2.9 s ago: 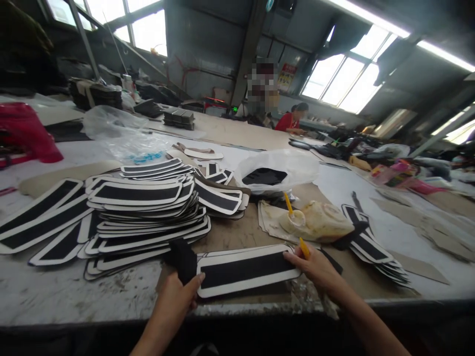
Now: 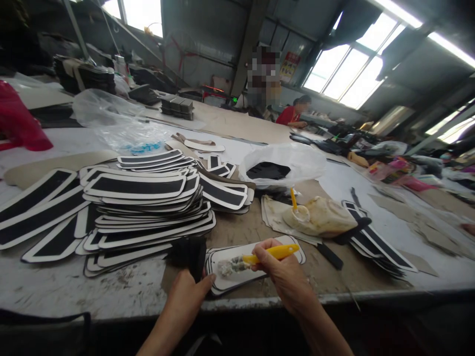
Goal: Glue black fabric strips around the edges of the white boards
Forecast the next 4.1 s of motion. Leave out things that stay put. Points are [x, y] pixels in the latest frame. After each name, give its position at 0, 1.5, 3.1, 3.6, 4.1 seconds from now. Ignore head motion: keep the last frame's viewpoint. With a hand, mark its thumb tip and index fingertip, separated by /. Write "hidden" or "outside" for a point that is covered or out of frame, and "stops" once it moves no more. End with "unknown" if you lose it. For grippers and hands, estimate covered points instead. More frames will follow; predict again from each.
yellow-handled glue brush: [258, 258] [284, 286] [263, 254] [244, 250] [244, 251]
bunch of black fabric strips: [189, 257] [174, 261] [177, 263] [186, 256] [186, 256]
black fabric strip: hidden hidden [252, 278] [248, 268] [249, 268]
left hand: [212, 274]/[207, 282] [207, 267]/[199, 277] [206, 270]/[203, 274] [215, 262]/[209, 274] [215, 263]/[210, 271]
right hand: [256, 246]/[257, 252] [285, 275]/[281, 289] [242, 269]/[254, 271] [231, 260]/[240, 263] [232, 260]/[236, 264]

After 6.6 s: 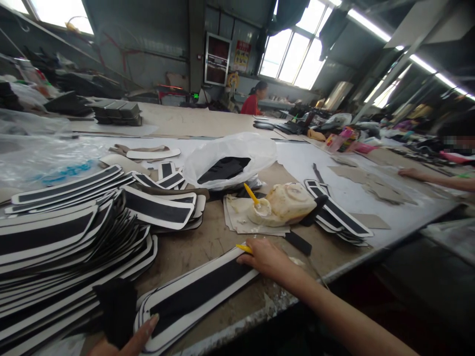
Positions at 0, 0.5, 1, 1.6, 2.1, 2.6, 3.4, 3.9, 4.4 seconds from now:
yellow-handled glue brush: [266, 255] [277, 266] [288, 279] [278, 303] [283, 320] [288, 329] [280, 328] [286, 326] [287, 319]
bunch of black fabric strips: hidden hidden [74, 339] outside outside outside outside hidden hidden
white oblong board: [200, 294] [200, 294] [209, 294] [178, 330] [176, 354] outside [189, 352] [192, 347] [200, 349]
black fabric strip: [200, 294] [199, 294] [215, 287] [189, 314] [184, 340] [197, 345] [194, 339] [194, 339] [202, 341]
right hand: [240, 259]/[248, 254] [259, 253]/[256, 259] [255, 252]/[270, 260] [246, 266]/[261, 279] [248, 293]/[251, 293] [255, 300]/[254, 300] [254, 288]/[258, 299] [267, 284]/[269, 303] [265, 285]/[270, 300]

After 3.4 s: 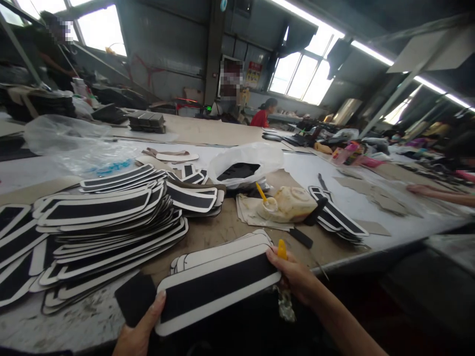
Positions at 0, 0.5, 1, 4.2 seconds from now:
yellow-handled glue brush: [284, 277] [288, 278] [289, 277] [272, 252]
bunch of black fabric strips: [137, 299] hidden hidden [184, 286]
white oblong board: [219, 287] [221, 284] [225, 290] [247, 310]
black fabric strip: [219, 287] [222, 284] [226, 290] [247, 310]
right hand: [266, 250]/[268, 262] [275, 248]/[275, 266] [273, 253]/[277, 266] [248, 236]/[258, 247]

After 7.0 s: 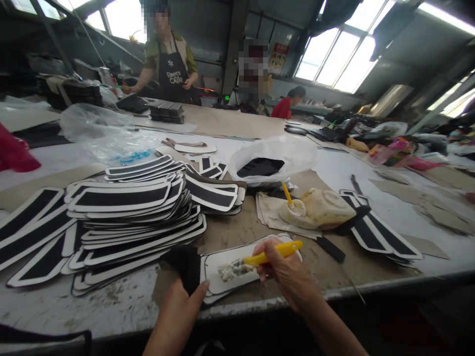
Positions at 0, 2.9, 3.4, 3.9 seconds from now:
yellow-handled glue brush: [260, 259] hidden hidden [292, 265]
bunch of black fabric strips: [184, 267] hidden hidden [136, 337]

